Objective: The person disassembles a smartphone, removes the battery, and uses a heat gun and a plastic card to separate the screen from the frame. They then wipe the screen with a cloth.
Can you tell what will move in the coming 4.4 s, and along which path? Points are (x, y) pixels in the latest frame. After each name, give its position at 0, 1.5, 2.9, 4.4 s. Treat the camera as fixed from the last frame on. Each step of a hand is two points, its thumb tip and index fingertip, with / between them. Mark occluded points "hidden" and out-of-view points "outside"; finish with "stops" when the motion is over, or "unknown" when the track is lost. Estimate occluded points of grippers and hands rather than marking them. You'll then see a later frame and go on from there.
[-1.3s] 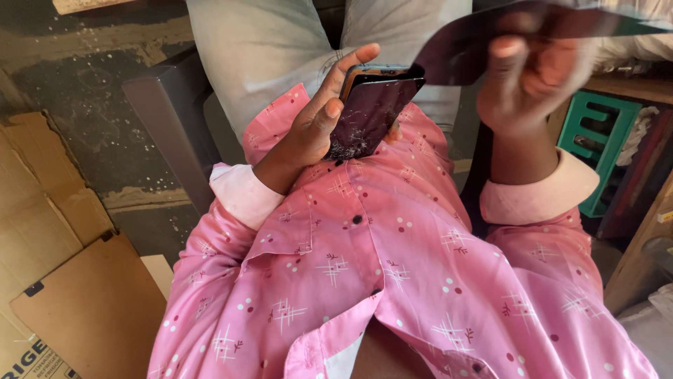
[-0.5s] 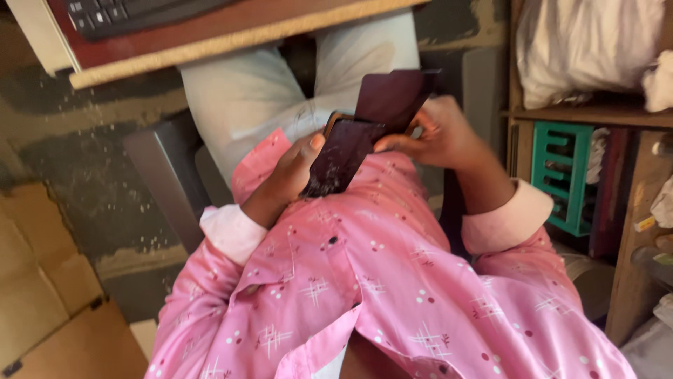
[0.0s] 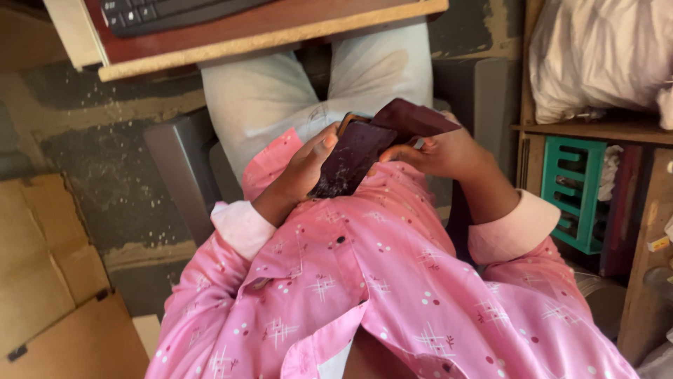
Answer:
smartphone with cracked screen: (351, 158) (331, 41) (337, 57) (307, 49)
thin black plastic sheet: (410, 120) outside outside outside
left hand: (326, 135)/(361, 135) (284, 1)/outside (286, 26)/(360, 18) (265, 3)/outside
right hand: (380, 160)/(379, 125) outside outside (584, 212)/outside

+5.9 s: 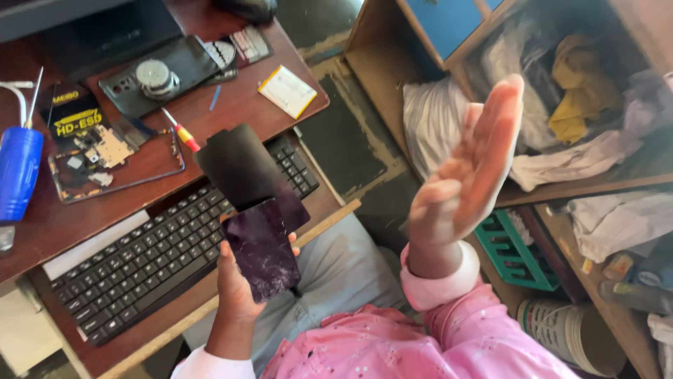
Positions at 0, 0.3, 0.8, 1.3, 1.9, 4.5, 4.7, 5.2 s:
smartphone with cracked screen: (261, 251) (264, 245) (273, 246) (261, 253) (255, 252) (261, 266) stops
thin black plastic sheet: (250, 177) (253, 169) (266, 168) (247, 177) (245, 179) (248, 198) (250, 194) (279, 194)
left hand: (220, 245)/(261, 211) (224, 244)/(263, 212) (229, 242)/(273, 211) (219, 254)/(262, 215) (217, 254)/(258, 217) (219, 261)/(267, 237) (225, 257)/(270, 236) (228, 264)/(252, 238)
right hand: (459, 193)/(534, 112) (400, 242)/(537, 261) (439, 293)/(602, 335) outside (564, 303)/outside (372, 197)/(420, 135) (291, 212)/(287, 163) (288, 243)/(296, 235)

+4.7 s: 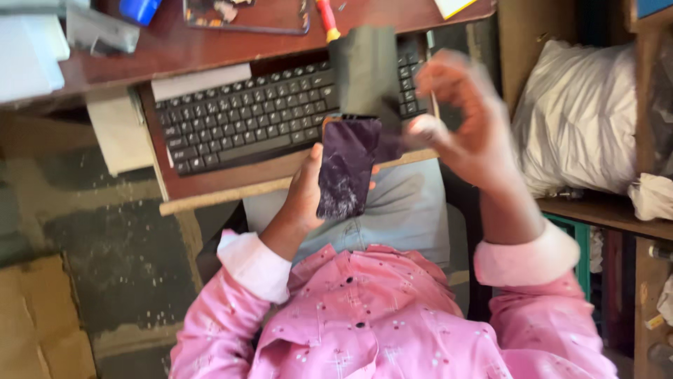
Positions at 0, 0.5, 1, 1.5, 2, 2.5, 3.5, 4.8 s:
smartphone with cracked screen: (347, 166) (345, 169) (344, 168) (342, 163) (334, 156) (335, 146) (307, 100) (304, 108)
thin black plastic sheet: (366, 86) (397, 101) (397, 99) (422, 102) (410, 114) (422, 125) (389, 107) (388, 101)
left hand: (315, 142)/(362, 142) (318, 151)/(344, 136) (313, 147)/(341, 133) (307, 147)/(343, 138) (298, 141)/(329, 130) (294, 129)/(333, 114) (265, 85)/(300, 72) (263, 96)/(308, 81)
right hand: (412, 126)/(437, 66) (381, 158)/(392, 154) (372, 164)/(372, 156) (385, 156)/(390, 160) (373, 164)/(371, 155) (375, 160)/(374, 141) (347, 127)/(350, 119) (346, 128)/(346, 118)

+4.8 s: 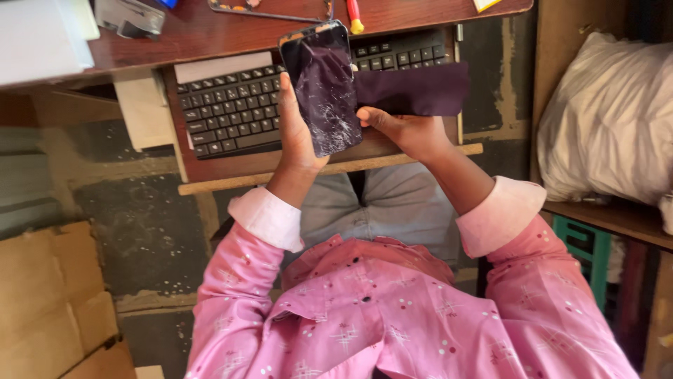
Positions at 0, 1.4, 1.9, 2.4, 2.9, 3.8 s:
smartphone with cracked screen: (323, 91) (314, 87) (317, 90) (305, 85) (345, 77) (384, 93)
thin black plastic sheet: (411, 89) (402, 102) (407, 95) (473, 47) outside outside
left hand: (281, 75)/(328, 62) (265, 77)/(316, 54) (267, 76)/(316, 55) (255, 76)/(317, 47) (333, 121)/(310, 79) (376, 147)/(339, 87)
right hand: (364, 114)/(365, 104) (364, 116)/(361, 106) (371, 113)/(366, 106) (444, 52)/(444, 53) outside (368, 154)/(378, 71)

